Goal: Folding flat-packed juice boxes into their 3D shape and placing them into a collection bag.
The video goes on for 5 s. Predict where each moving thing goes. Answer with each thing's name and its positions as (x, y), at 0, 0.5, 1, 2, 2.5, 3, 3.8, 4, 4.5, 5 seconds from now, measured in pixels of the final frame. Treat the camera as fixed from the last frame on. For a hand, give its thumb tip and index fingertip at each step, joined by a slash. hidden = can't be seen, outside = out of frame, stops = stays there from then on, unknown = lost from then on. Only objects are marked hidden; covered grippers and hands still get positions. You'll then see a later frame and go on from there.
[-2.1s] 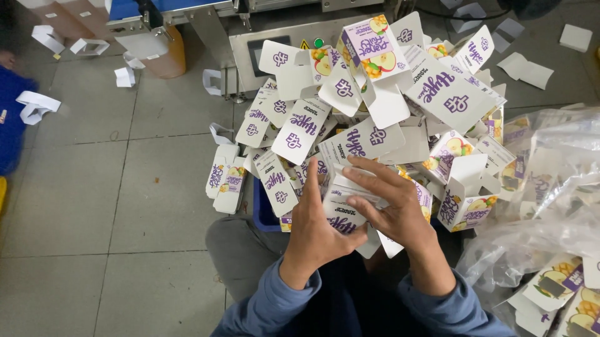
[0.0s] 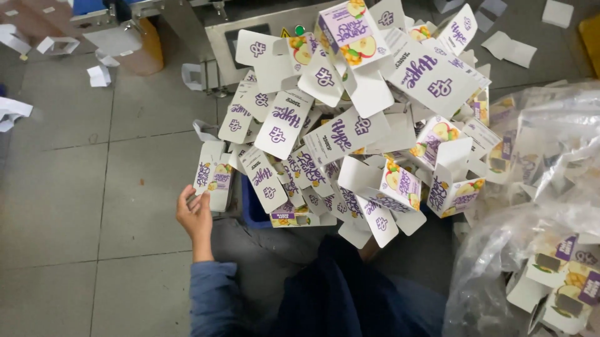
white and purple juice box: (214, 176) (216, 171) (196, 170) (296, 212) (327, 194) (321, 215) (327, 217) (326, 219) (328, 211) (317, 208)
left hand: (208, 191)/(190, 185) (236, 187)/(199, 179) (222, 183)/(183, 182) (285, 211)/(295, 209) (312, 246)/(282, 192) (324, 226)/(314, 184) (321, 217)/(314, 208) (320, 219)/(314, 210) (347, 237)/(311, 191) (334, 226)/(294, 186)

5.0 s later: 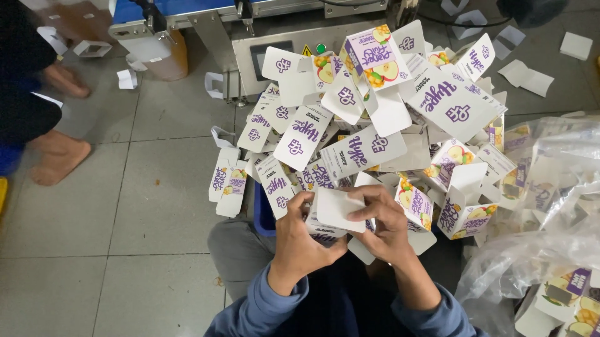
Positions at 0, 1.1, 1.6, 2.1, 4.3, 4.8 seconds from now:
white and purple juice box: (336, 215) (336, 211) (339, 229) (340, 234) hidden hidden
left hand: (346, 234)/(310, 192) (349, 234)/(314, 184) (338, 233)/(325, 182) (331, 218)/(331, 195) (241, 183)/(212, 175) (246, 189)/(211, 179)
right hand: (347, 231)/(351, 219) (341, 215)/(334, 196) (344, 217)/(353, 195) (347, 214)/(356, 205) unknown

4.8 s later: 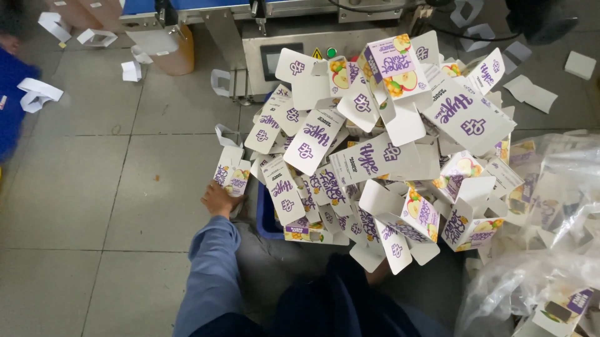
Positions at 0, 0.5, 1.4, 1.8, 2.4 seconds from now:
white and purple juice box: (232, 174) (208, 169) (332, 239) (337, 240) (340, 230)
left hand: (247, 194)/(212, 182) (233, 192)/(194, 179) (354, 291)/(325, 216) (352, 289)/(330, 217) (336, 248)/(334, 238)

